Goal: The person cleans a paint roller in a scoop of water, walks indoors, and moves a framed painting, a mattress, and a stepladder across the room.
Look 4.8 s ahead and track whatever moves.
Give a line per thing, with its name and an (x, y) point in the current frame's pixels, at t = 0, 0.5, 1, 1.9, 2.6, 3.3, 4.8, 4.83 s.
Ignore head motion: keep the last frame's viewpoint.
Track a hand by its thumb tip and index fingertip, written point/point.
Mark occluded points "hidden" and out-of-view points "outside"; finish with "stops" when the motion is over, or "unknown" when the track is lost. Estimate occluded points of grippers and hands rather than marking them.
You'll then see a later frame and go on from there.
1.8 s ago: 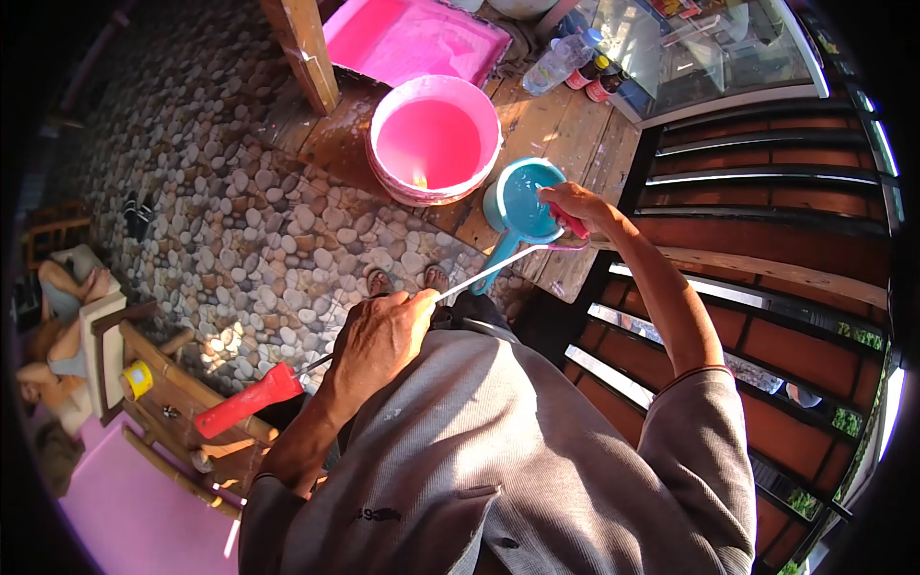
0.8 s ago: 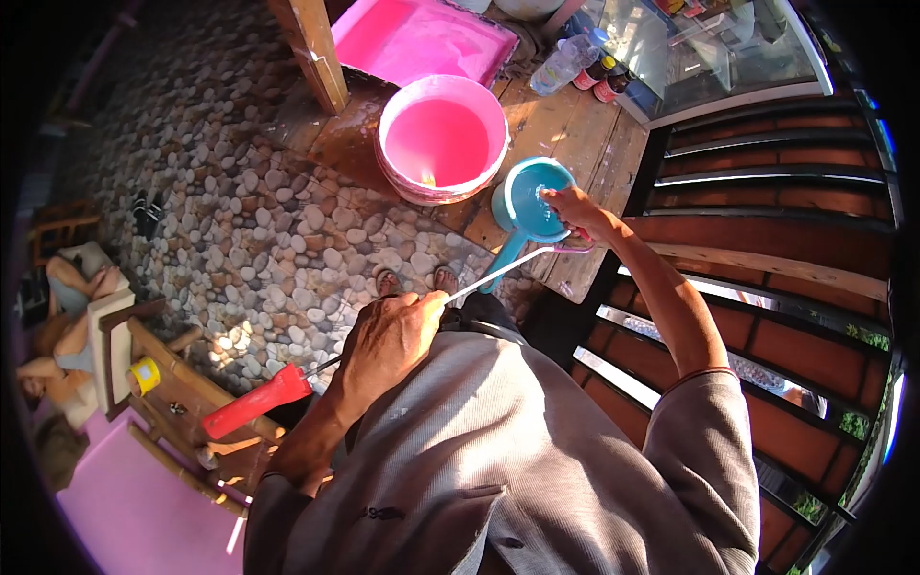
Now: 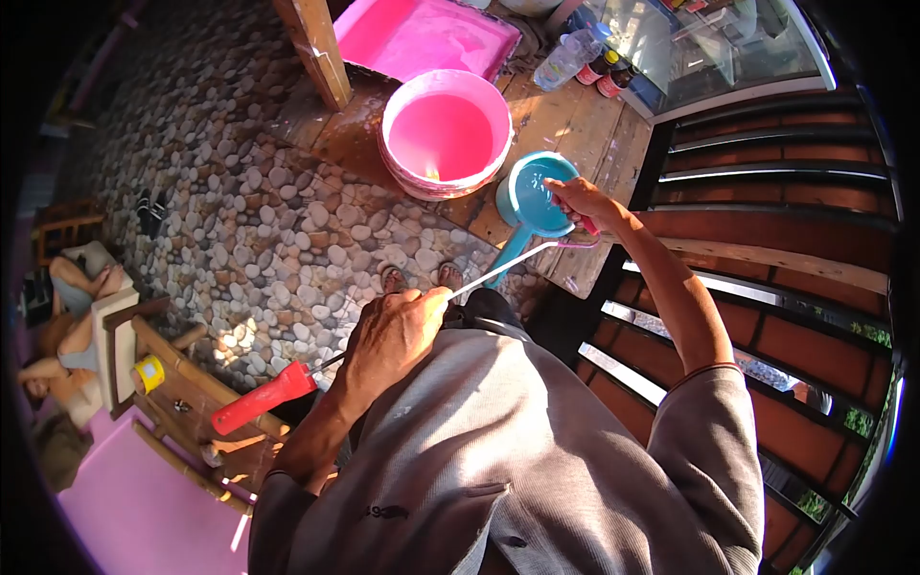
pink paint roller with red handle: (423, 310) (424, 312) (422, 313) (433, 306) (445, 304) (460, 268) (379, 234) (376, 234)
blue water scoop: (539, 198) (539, 198) (539, 198) (539, 198) (539, 198) (539, 198) (557, 175) (557, 171)
left hand: (439, 309)/(437, 303) (440, 316)/(446, 296) (428, 319)/(431, 301) (433, 317)/(434, 302) (440, 317)/(441, 300) (426, 313)/(426, 297) (363, 300)/(369, 290) (360, 299)/(367, 290)
right hand: (547, 182)/(559, 202) (551, 188)/(559, 203) (543, 192)/(552, 203) (549, 189)/(560, 209) (551, 177)/(558, 198) (577, 148)/(571, 150) (534, 214)/(539, 220) (535, 210)/(540, 216)

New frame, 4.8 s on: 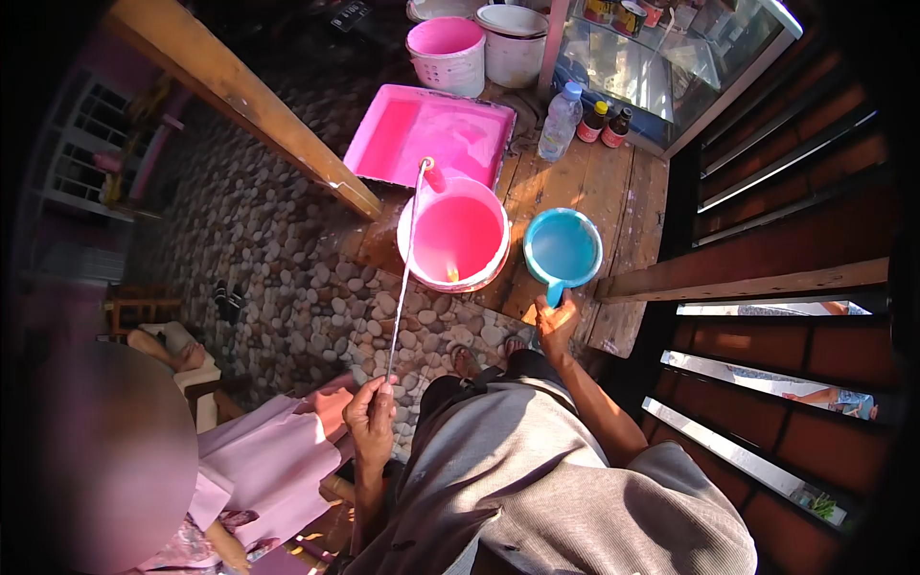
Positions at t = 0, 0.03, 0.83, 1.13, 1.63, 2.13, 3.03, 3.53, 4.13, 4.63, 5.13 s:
pink paint roller with red handle: (395, 338) (393, 338) (279, 334) (268, 292) (324, 310) (347, 342) (282, 377) (201, 304) (144, 244) (125, 203) (107, 195)
blue water scoop: (562, 250) (562, 247) (558, 210) (558, 210) (558, 210) (558, 210) (558, 210) (558, 210) hidden hidden hidden
left hand: (387, 387)/(393, 380) (384, 387)/(391, 380) (280, 345)/(286, 340) (270, 298)/(274, 294) (326, 314)/(329, 311) (349, 351)/(354, 345) (283, 380)/(288, 378) (200, 306)/(206, 307) (141, 244)/(146, 242) (124, 201)/(128, 202) (107, 195)/(109, 195)
right hand: (542, 294)/(549, 298) (543, 290)/(551, 294) (551, 253)/(578, 231) (538, 147)/(543, 129) (543, 189)/(540, 171) (543, 161)/(553, 129) (283, 272)/(313, 238) (245, 193)/(249, 209) (149, 200)/(152, 213) (131, 164)/(129, 178) (107, 179)/(112, 180)

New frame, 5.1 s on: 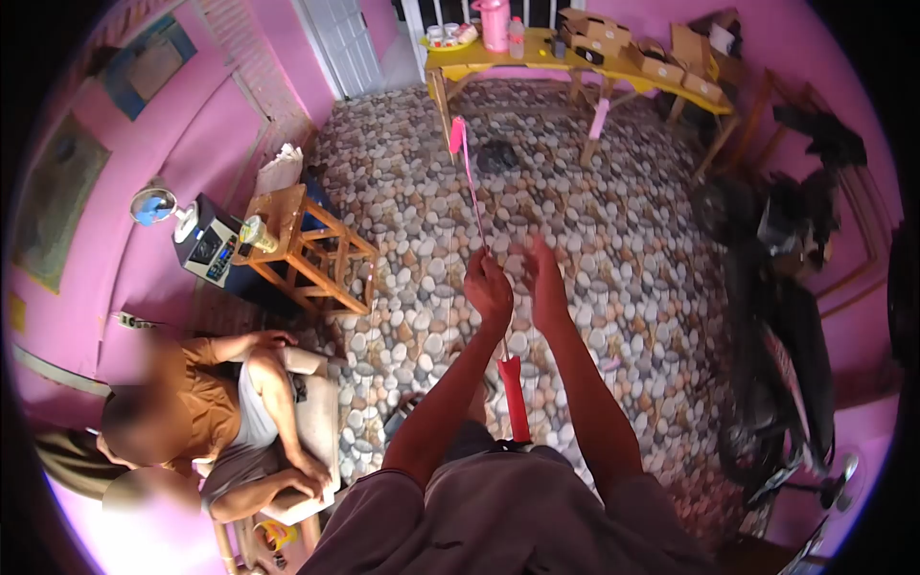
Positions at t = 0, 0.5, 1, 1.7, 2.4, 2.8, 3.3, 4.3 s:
pink paint roller with red handle: (483, 244) (447, 125) (450, 106) (388, 58) (366, 32) (371, 24) (387, 16) (378, 27)
left hand: (487, 257)/(486, 250) (441, 131)/(444, 129) (370, 255)/(363, 269) (334, 134)/(331, 138) (325, 98)/(322, 100) (331, 78)/(330, 81) (343, 69)/(342, 72) (327, 84)/(324, 89)
right hand: (543, 250)/(534, 241) (482, 198)/(490, 202) (478, 127)/(487, 130) (402, 66)/(410, 68) (379, 37)/(383, 39) (375, 30)/(379, 32) (385, 25)/(387, 26) (376, 31)/(381, 33)

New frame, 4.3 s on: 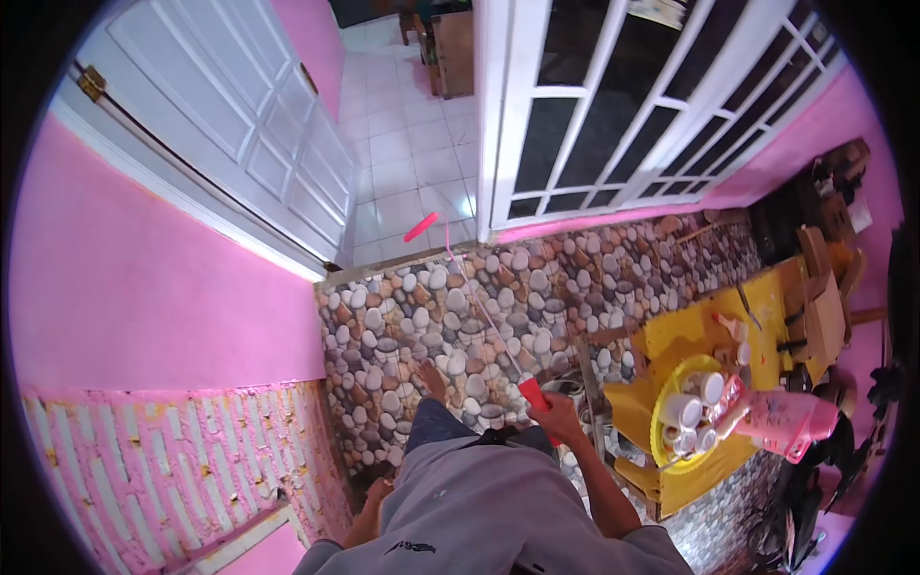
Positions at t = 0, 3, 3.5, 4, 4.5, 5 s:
pink paint roller with red handle: (486, 316) hidden (534, 41) (517, 15) outside outside

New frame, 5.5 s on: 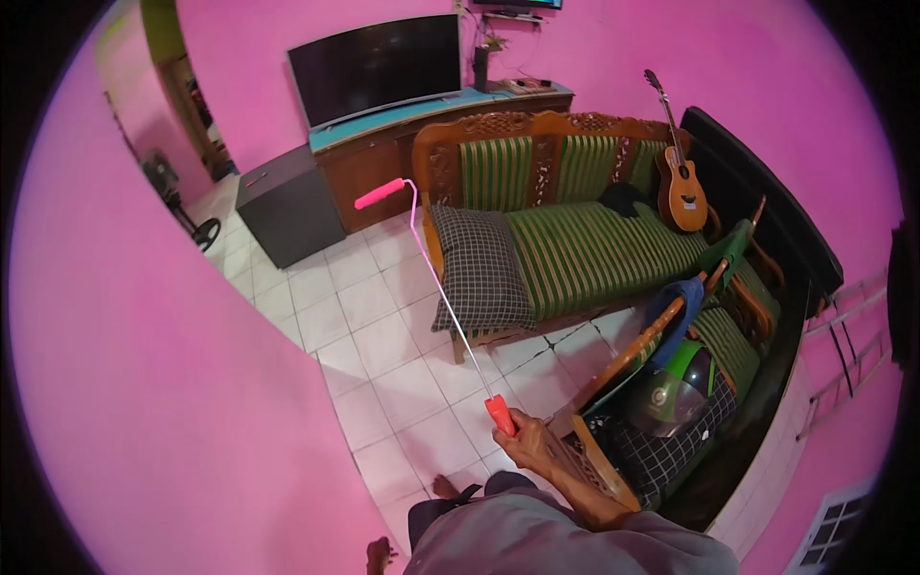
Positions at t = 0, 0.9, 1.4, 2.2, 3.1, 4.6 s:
pink paint roller with red handle: (453, 316) (432, 127) (461, 129) (456, 162) (491, 211) (498, 194)
green striped wooden sofa: (568, 237) (568, 237) (568, 237) (519, 200) (544, 231) (543, 221)
left hand: (387, 538)/(390, 543) (324, 261)/(325, 263) (409, 134)/(410, 131) (421, 141)/(422, 140) (436, 211)/(440, 222) (432, 218)/(434, 231)
right hand: (500, 431)/(504, 419) (412, 185)/(420, 184) (416, 160)/(424, 161) (401, 178)/(408, 181) (404, 221)/(414, 223) (411, 188)/(420, 192)

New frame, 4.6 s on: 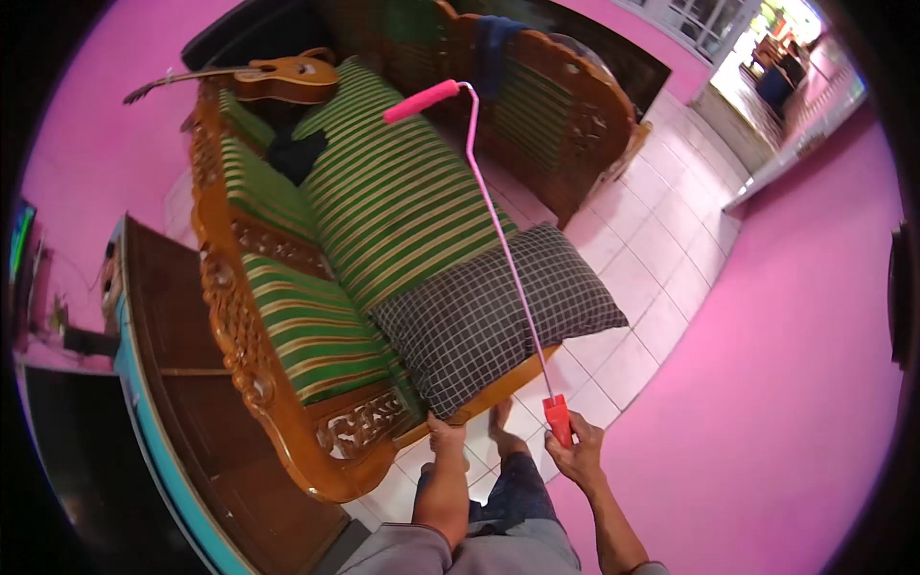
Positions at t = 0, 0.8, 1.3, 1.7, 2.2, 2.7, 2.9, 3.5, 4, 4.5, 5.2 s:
pink paint roller with red handle: (510, 266) (561, 163) (482, 162) (487, 187) (495, 172) (562, 231) (600, 251) (629, 312) (618, 297) (571, 288) (706, 49)
green striped wooden sofa: (367, 237) (377, 224) (357, 231) (396, 199) stops
green striped wooden armchair: (553, 122) (553, 122) (553, 122) (553, 122) (553, 122) (553, 122) (557, 117) (563, 136) (588, 164) (588, 149) (588, 149)
left hand: (426, 405)/(438, 397) (426, 397)/(435, 391) (430, 398)/(438, 394) (467, 386)/(450, 383) (552, 199)/(566, 208) (584, 243)/(596, 245) (616, 258)/(628, 258) (642, 314)/(652, 314) (638, 303)/(650, 305) (614, 295)/(626, 295) (730, 93)/(728, 114)
right hand: (549, 434)/(557, 413) (639, 301)/(640, 276) (617, 275)/(611, 257) (623, 277)/(613, 259) (638, 239)/(622, 225) (616, 158)/(608, 149) (611, 160)/(603, 156) (618, 178)/(614, 176) (645, 213)/(643, 213) (668, 218)/(661, 197) (725, 163)/(706, 146)

